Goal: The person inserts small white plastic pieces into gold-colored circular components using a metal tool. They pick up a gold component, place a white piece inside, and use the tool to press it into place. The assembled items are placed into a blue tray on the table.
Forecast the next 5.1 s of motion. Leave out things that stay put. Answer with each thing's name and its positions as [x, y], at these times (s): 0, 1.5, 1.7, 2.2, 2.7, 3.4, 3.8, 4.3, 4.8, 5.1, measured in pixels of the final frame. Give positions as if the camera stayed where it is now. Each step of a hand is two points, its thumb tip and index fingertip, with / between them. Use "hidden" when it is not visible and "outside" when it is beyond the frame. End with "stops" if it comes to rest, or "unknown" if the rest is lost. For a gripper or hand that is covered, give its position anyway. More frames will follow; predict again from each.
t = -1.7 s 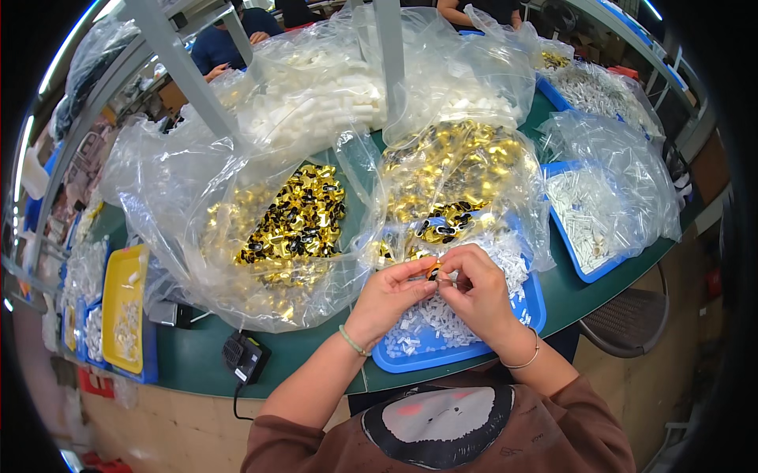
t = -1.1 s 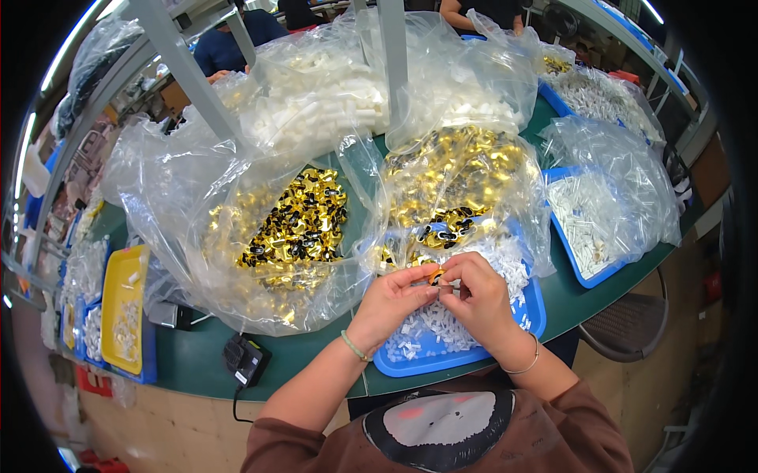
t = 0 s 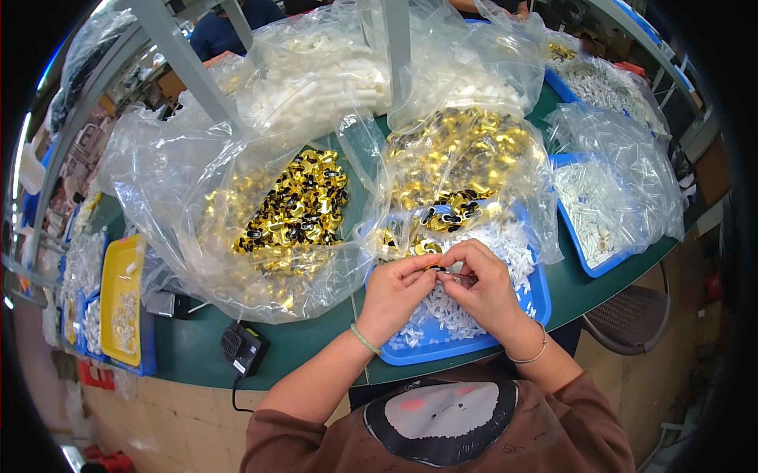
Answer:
small metal tool: [456, 274] [488, 254] [462, 277] [468, 271] [470, 277] [467, 269] [464, 277] [451, 284] [464, 288] [468, 284]
gold and black component: [436, 270] hidden [428, 256] [434, 256] [434, 254] [438, 262] [439, 264] [440, 263] [440, 270] [441, 270]
left hand: [434, 276]/[442, 258] [432, 282]/[449, 269] [421, 266]/[422, 238] [420, 262]/[429, 249] [423, 263]/[432, 247] [426, 263]/[439, 255] [429, 264]/[441, 255] [436, 275]/[441, 259] stops
right hand: [446, 279]/[449, 262] [471, 253]/[472, 244] [461, 284]/[458, 270] [458, 277]/[462, 271] [459, 281]/[462, 276] [453, 266]/[455, 262] [447, 268]/[452, 264] [442, 276]/[453, 269] [450, 278]/[451, 263] [457, 277]/[448, 263]

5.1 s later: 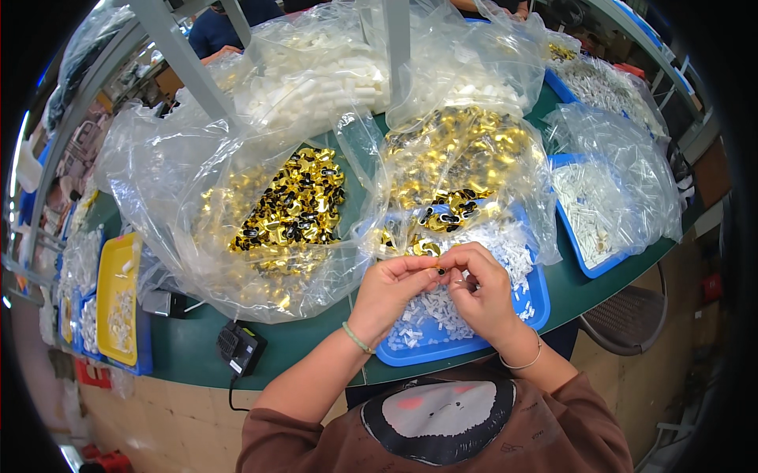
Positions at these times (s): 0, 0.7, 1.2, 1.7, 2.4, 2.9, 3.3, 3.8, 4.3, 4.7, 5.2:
small metal tool: [467, 284] [463, 286] [467, 280] [467, 287] [428, 330] [453, 301] [463, 269] [460, 277] [463, 275] [460, 279] [489, 262]
gold and black component: [439, 270] [428, 267] [436, 266] [431, 270] [425, 252] [418, 245] [431, 251] [434, 263] [439, 269] [439, 275] hidden
left hand: [433, 272]/[439, 260] [430, 273]/[437, 261] [430, 270]/[440, 256] [428, 274]/[436, 262] [424, 265]/[423, 240] [417, 257]/[422, 240] [414, 257]/[424, 248] [422, 260]/[430, 257] [426, 265]/[435, 262] [429, 272]/[441, 275] [280, 219]/[330, 191]
right hand: [455, 276]/[446, 262] [444, 279]/[438, 261] [441, 277]/[442, 259] [440, 285]/[443, 268] [438, 335]/[430, 323] [438, 308]/[438, 300] [443, 273]/[447, 267] [445, 279]/[448, 272] [447, 279]/[452, 270] [448, 285]/[439, 259] [470, 259]/[466, 246]

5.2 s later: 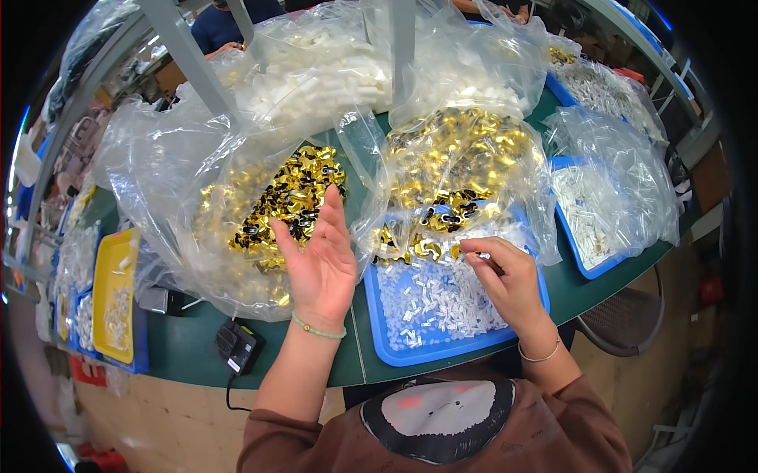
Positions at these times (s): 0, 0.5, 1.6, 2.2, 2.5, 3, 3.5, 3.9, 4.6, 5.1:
small metal tool: [489, 261] [438, 299] [444, 286] [451, 275] [462, 272] [474, 261] [473, 263] [470, 270] [477, 267] [466, 278]
gold and black component: hidden hidden hidden [420, 249] [423, 253] [434, 262] stops
left hand: [281, 216]/[332, 188] [416, 269]/[437, 246] [434, 290]/[445, 270] [413, 249]/[422, 234] [416, 252]/[424, 236] [429, 265]/[432, 248] [431, 270]/[431, 250] [432, 273]/[430, 253] [436, 281]/[437, 260] [431, 275]/[431, 255]
right hand: [471, 258]/[467, 245] [439, 312]/[437, 296] [449, 296]/[453, 284] [451, 285]/[448, 276] [451, 279]/[449, 270] [454, 265]/[452, 260] [451, 263]/[452, 261] [452, 266]/[456, 259] [456, 273]/[459, 267] [452, 274]/[458, 263]

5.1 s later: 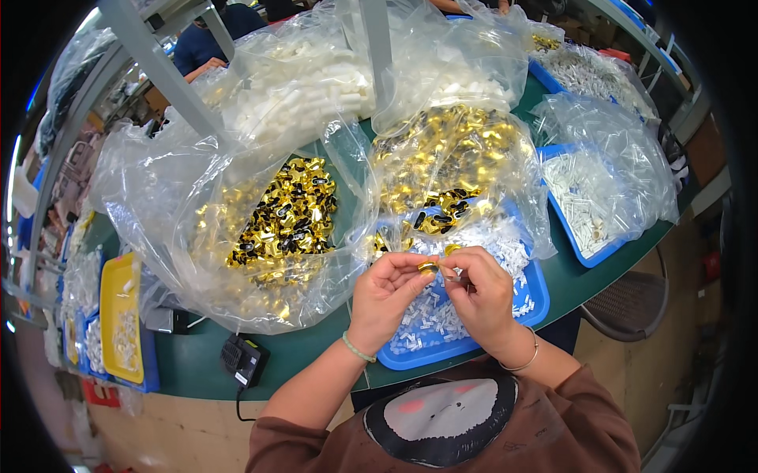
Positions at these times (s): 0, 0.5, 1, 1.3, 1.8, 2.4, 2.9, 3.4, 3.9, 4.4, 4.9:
small metal tool: [461, 279] [474, 271] [455, 286] [443, 286] [445, 279] [464, 268] hidden hidden hidden hidden [456, 266]
gold and black component: [428, 268] [421, 262] [407, 259] [414, 249] [421, 259] [425, 258] [431, 265] stops
left hand: [426, 278]/[424, 259] [418, 273]/[417, 252] [411, 267]/[411, 243] [406, 258]/[411, 240] [410, 263]/[419, 248] [416, 268]/[425, 248] [427, 275]/[430, 252] stops
right hand: [447, 276]/[451, 264] [454, 267]/[449, 253] [457, 292]/[454, 282] [453, 291]/[450, 285] [454, 283]/[450, 277] [443, 267]/[440, 251] [444, 267]/[444, 259] [439, 270]/[442, 265] [438, 272]/[441, 265] [434, 276]/[436, 262] [437, 277]/[436, 257]

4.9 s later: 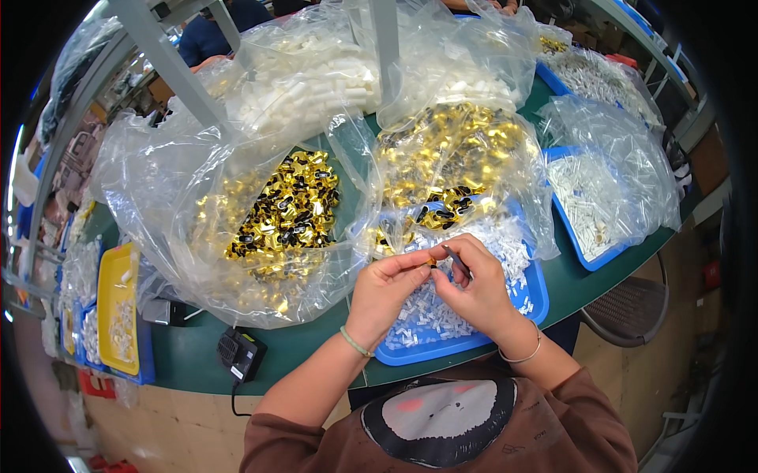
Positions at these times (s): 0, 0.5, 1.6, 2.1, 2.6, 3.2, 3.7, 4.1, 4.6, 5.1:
small metal tool: [458, 264] [458, 269] [454, 274] [454, 271] [442, 281] [465, 265] [443, 290] [441, 304] [471, 263] [468, 263]
gold and black component: [432, 264] [429, 265] [424, 267] [426, 260] [425, 277] [358, 216] hidden hidden hidden hidden
gold and black component: hidden hidden hidden hidden hidden hidden hidden [408, 271] [426, 255] [430, 265]
left hand: [426, 271]/[433, 254] [423, 270]/[428, 255] [418, 269]/[426, 258] [417, 266]/[425, 250] [418, 271]/[426, 260] [339, 229]/[351, 206] [401, 280]/[411, 259] [406, 280]/[409, 262] [418, 262]/[422, 244] [422, 267]/[430, 247]
right hand: [438, 274]/[438, 255] [440, 271]/[436, 254] [439, 275]/[432, 255] [443, 271]/[434, 250] [437, 285]/[426, 265] [449, 266]/[446, 251] [447, 299]/[446, 289] [447, 311]/[449, 302] [450, 273]/[450, 263] [446, 267]/[446, 261]

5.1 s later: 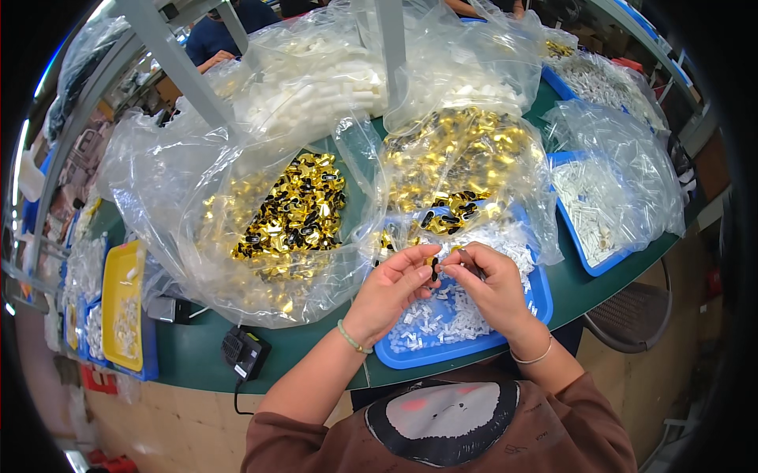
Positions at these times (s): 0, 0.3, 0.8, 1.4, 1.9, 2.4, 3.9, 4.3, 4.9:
small metal tool: [471, 267] [472, 264] [469, 269] [465, 292] [470, 272] [477, 271] hidden hidden [455, 271]
gold and black component: [434, 268] [428, 265] [432, 271] [431, 276] [416, 270] [426, 260] [433, 271] stops
right hand: [450, 271]/[450, 265] [452, 266]/[450, 259] [449, 268]/[451, 262] [449, 283]/[446, 268] [472, 276]/[467, 267] [460, 279]/[456, 269] [444, 270]/[452, 253] [440, 274]/[450, 255] [443, 288]/[439, 264]

